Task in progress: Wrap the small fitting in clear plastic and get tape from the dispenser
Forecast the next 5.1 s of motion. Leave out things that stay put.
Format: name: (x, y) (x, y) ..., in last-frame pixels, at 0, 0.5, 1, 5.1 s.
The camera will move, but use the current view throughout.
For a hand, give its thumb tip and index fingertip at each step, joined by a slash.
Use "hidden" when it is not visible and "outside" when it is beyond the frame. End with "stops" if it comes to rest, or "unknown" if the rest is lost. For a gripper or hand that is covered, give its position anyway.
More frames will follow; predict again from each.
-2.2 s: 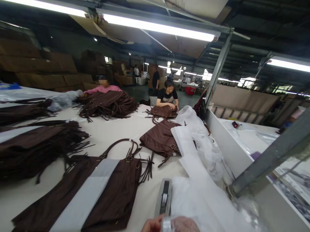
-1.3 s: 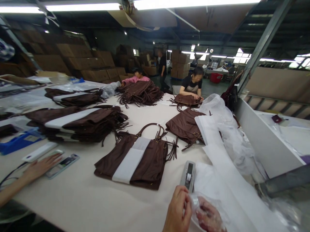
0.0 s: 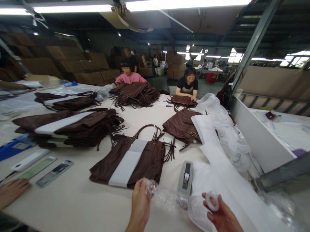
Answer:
clear tape roll: (212, 201) (213, 196) (197, 209) hidden
left hand: (148, 177)/(147, 180) (201, 226)/(200, 215) (199, 215)/(196, 194) unknown
right hand: (218, 195)/(207, 195) (215, 200)/(212, 196) (195, 224)/(195, 199) (152, 203)/(155, 193)

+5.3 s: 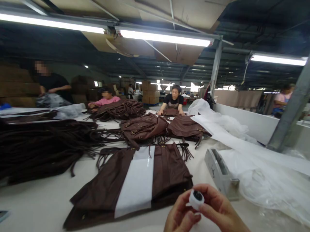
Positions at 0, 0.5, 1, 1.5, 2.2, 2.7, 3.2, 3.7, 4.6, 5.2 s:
small black dispenser spool: (197, 195) (187, 206) (192, 213) (192, 215) (188, 204) (188, 201) (191, 204) (193, 207) (193, 209) (193, 210)
empty white tape core: (195, 204) (185, 207) hidden hidden (185, 204) (190, 201) (193, 204) (194, 207) (192, 203) (191, 206)
empty white tape core: (196, 200) (189, 205) (196, 210) (195, 211) (204, 209) (202, 215) (205, 214) (208, 216) stops
left hand: (190, 216)/(193, 193) (189, 214)/(189, 197) (196, 221)/(196, 203) (197, 222)/(193, 207) (183, 201)/(191, 202) (190, 207)/(189, 192) (191, 213)/(190, 195) (193, 215)/(194, 199) (190, 209)/(195, 198) (191, 212)/(192, 206)
right hand: (201, 206)/(195, 191) (197, 211)/(191, 195) (198, 208)/(186, 212) (199, 209)/(190, 216) (207, 201)/(200, 204) (203, 200)/(193, 200) (196, 208)/(191, 200) (197, 209)/(192, 203) (198, 211)/(194, 198) (198, 215)/(196, 201)

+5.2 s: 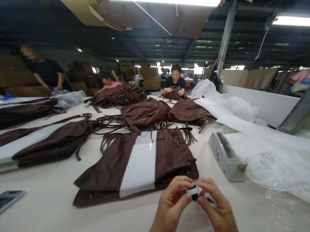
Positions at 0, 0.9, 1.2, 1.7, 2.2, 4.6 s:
small black dispenser spool: (194, 195) (195, 192) (193, 196) (193, 195) (191, 193) (184, 187)
left hand: (193, 197)/(194, 192) (196, 200)/(198, 192) (193, 196)/(194, 189) (197, 205)/(196, 184) (190, 198)/(194, 188) (183, 184)/(183, 181)
right hand: (199, 199)/(198, 185) (196, 198)/(193, 189) (198, 199)/(191, 186) (201, 199)/(195, 185) (197, 197)/(193, 187) (226, 219)/(215, 198)

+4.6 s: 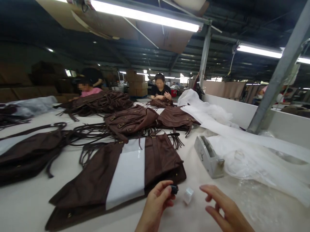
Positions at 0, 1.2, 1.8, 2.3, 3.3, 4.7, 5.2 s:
clear tape roll: (188, 196) (188, 196) (190, 196) (191, 188) (189, 187) (181, 192) (178, 194)
small black dispenser spool: (174, 189) (175, 190) (179, 190) (188, 196) (183, 192) (185, 200) (186, 201)
left hand: (172, 186)/(173, 184) (176, 192)/(174, 184) (179, 190)/(178, 185) (182, 188)/(183, 186) (183, 192)/(183, 190) (184, 205)/(184, 205) (185, 205)/(184, 208)
right hand: (210, 212)/(201, 195) outside/(182, 202) (198, 216)/(199, 198) (200, 198)/(198, 189) (195, 210)/(194, 188) (192, 214)/(190, 192) (191, 216)/(191, 193)

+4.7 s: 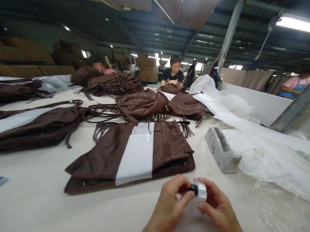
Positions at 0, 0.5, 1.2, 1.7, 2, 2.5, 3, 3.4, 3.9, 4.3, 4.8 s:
small black dispenser spool: (193, 189) (194, 190) (200, 188) (201, 190) (200, 191) (202, 194) (201, 190) (199, 190) (200, 188) (197, 181) (201, 191)
left hand: (192, 194)/(192, 194) (193, 194)/(192, 197) (198, 189)/(200, 177) (202, 200)/(205, 181) (201, 200)/(202, 183) (204, 198)/(203, 192) (204, 196)/(200, 185) (202, 196)/(197, 188) (202, 194)/(198, 189) (194, 193)/(199, 190) (194, 187)/(196, 183)
right hand: (200, 205)/(199, 181) (199, 206)/(199, 183) (209, 188)/(202, 177) (207, 190)/(198, 181) (206, 191)/(198, 184) (208, 192)/(202, 192) (207, 190)/(199, 182) (206, 191)/(198, 187) (207, 189)/(199, 187) (214, 198)/(201, 175) (206, 207)/(202, 179)

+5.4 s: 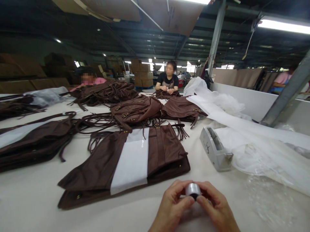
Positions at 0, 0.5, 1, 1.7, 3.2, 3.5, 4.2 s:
clear tape roll: (193, 189) (194, 191) (192, 184) (196, 193) hidden (266, 170) (223, 132)
small black dispenser spool: (194, 196) (195, 197) (190, 188) (192, 192) hidden (260, 168) (220, 132)
left hand: (192, 202)/(196, 187) (194, 201)/(197, 198) (191, 188)/(191, 175) (193, 189)/(196, 191) unknown
right hand: (198, 198)/(193, 187) (199, 198)/(195, 192) (200, 198)/(199, 175) (198, 205)/(196, 179) unknown

